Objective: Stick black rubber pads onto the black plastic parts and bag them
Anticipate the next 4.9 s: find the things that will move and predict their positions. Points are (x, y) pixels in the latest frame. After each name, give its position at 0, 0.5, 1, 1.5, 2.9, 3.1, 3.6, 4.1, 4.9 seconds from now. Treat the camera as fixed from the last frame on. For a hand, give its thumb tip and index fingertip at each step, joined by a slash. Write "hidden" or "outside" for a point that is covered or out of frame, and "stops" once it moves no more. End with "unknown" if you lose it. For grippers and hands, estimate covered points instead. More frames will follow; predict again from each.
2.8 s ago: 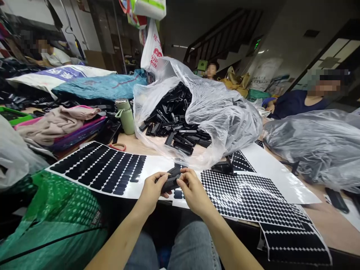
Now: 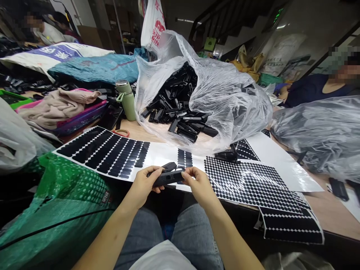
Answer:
black plastic part: (168, 178) (167, 177) (165, 167) stops
black plastic part: (166, 168) (158, 164) (149, 158) (174, 181) (158, 179) (161, 180) (164, 184) (165, 186) (167, 184)
oblong black rubber pad: hidden hidden hidden hidden (180, 165) (173, 177) hidden hidden hidden
left hand: (164, 168)/(165, 170) (158, 167)/(159, 167) (152, 163)/(146, 152) (171, 172)/(175, 181) (153, 172)/(158, 178) (156, 173)/(161, 179) (164, 176)/(169, 184) stops
right hand: (183, 171)/(184, 175) (177, 177)/(181, 169) (199, 180)/(199, 180) (191, 177)/(190, 181) (184, 165)/(184, 168) (179, 172)/(180, 176) (171, 182)/(171, 187) (173, 184)/(173, 189) (174, 182)/(177, 184)

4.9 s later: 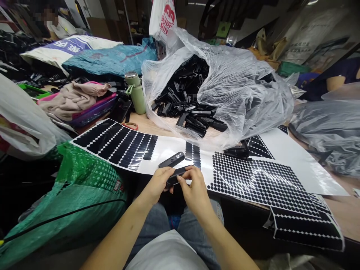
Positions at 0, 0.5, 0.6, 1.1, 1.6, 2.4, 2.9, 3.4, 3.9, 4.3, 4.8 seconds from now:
black plastic part: (172, 160) (172, 156) (172, 155) (176, 153) (178, 156) (181, 159) stops
black plastic part: (175, 177) (178, 162) (178, 162) (176, 163) (178, 166) (178, 171) (178, 171) (177, 175) (176, 173) stops
left hand: (174, 168)/(175, 177) (177, 169)/(171, 161) (177, 169)/(171, 162) (179, 170)/(173, 162) (169, 155)/(176, 162) (178, 165)/(176, 161) (177, 165)/(175, 161) (179, 170)/(176, 166) stops
right hand: (181, 175)/(185, 177) (188, 164)/(191, 162) (183, 159)/(188, 156) (178, 161)/(189, 157) (190, 162)/(196, 159) (192, 168)/(193, 165) (191, 170)/(192, 165) (191, 175)/(194, 175) (190, 176)/(192, 171) stops

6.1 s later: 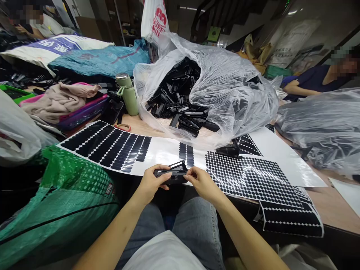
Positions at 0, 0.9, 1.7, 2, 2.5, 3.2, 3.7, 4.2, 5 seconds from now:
black plastic part: (175, 166) (173, 161) (173, 163) (174, 164) (177, 168) (178, 170) (179, 170) (179, 169) (65, 145)
black plastic part: (171, 178) (170, 173) (169, 174) (170, 175) (171, 180) (172, 182) (172, 181) (171, 181) (75, 169)
left hand: (172, 173)/(170, 168) (168, 168)/(167, 164) (170, 172)/(168, 167) (171, 173)/(170, 168) (169, 170)/(169, 169) (171, 175)/(171, 172) (172, 176)/(171, 173) (171, 176)/(171, 172) (86, 177)/(79, 166)
right hand: (186, 174)/(187, 178) (189, 166)/(189, 164) (187, 172)/(187, 174) (186, 173)/(188, 171) (189, 175)/(193, 168) (188, 179)/(194, 172) (190, 179)/(193, 174) (189, 178)/(194, 175) (168, 173)/(167, 174)

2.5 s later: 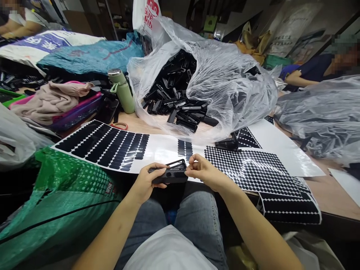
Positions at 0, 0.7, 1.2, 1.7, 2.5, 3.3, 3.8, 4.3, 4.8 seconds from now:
black plastic part: (174, 165) (176, 167) (177, 167) (177, 166) (53, 146) hidden hidden hidden hidden
black plastic part: (169, 177) (170, 179) (170, 178) (169, 178) (66, 171) hidden hidden hidden hidden
green woven sack: (62, 204) (62, 204) (62, 204) (62, 204) (62, 204) (37, 234) (25, 249) (55, 227) (40, 234)
left hand: (166, 168)/(167, 167) (169, 172)/(169, 169) (170, 173)/(169, 170) (169, 173)/(169, 169) (78, 179)/(70, 168) unknown
right hand: (186, 171)/(190, 164) (186, 175)/(192, 168) (188, 175)/(191, 170) (187, 175)/(192, 171) (165, 170)/(165, 171) (88, 200)/(102, 196) outside/(2, 181) (44, 166)/(53, 169) (75, 137)/(81, 136)

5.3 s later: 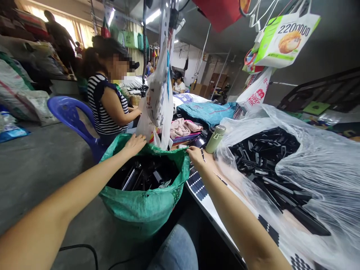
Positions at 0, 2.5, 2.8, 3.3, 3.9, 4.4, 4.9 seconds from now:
green woven sack: (145, 189) (249, 179) stops
black plastic part: hidden hidden hidden hidden (250, 226) (242, 211) (248, 211)
black plastic part: hidden hidden hidden hidden (248, 233) (242, 217) (249, 218)
right hand: (186, 149)/(185, 151) (280, 258)/(276, 257) outside (280, 189)/(280, 188) (256, 232)/(254, 235) (299, 249)/(297, 249) (267, 221)/(263, 223)

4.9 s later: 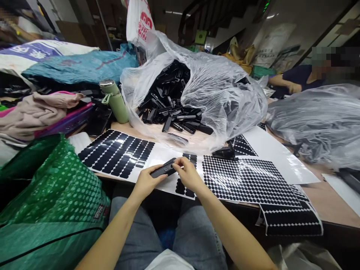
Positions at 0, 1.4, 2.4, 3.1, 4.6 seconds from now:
black plastic part: (164, 168) (158, 167) (164, 180) (165, 181) (158, 166)
oblong black rubber pad: hidden (183, 171) (176, 177) (177, 179) hidden
left hand: (167, 174)/(164, 165) (159, 172)/(157, 163) (163, 184)/(166, 172) (164, 187)/(168, 174) (161, 174)/(156, 165)
right hand: (177, 164)/(176, 167) (185, 172)/(186, 172) (181, 173)/(183, 177) (184, 175)/(184, 179) (207, 172)/(205, 174)

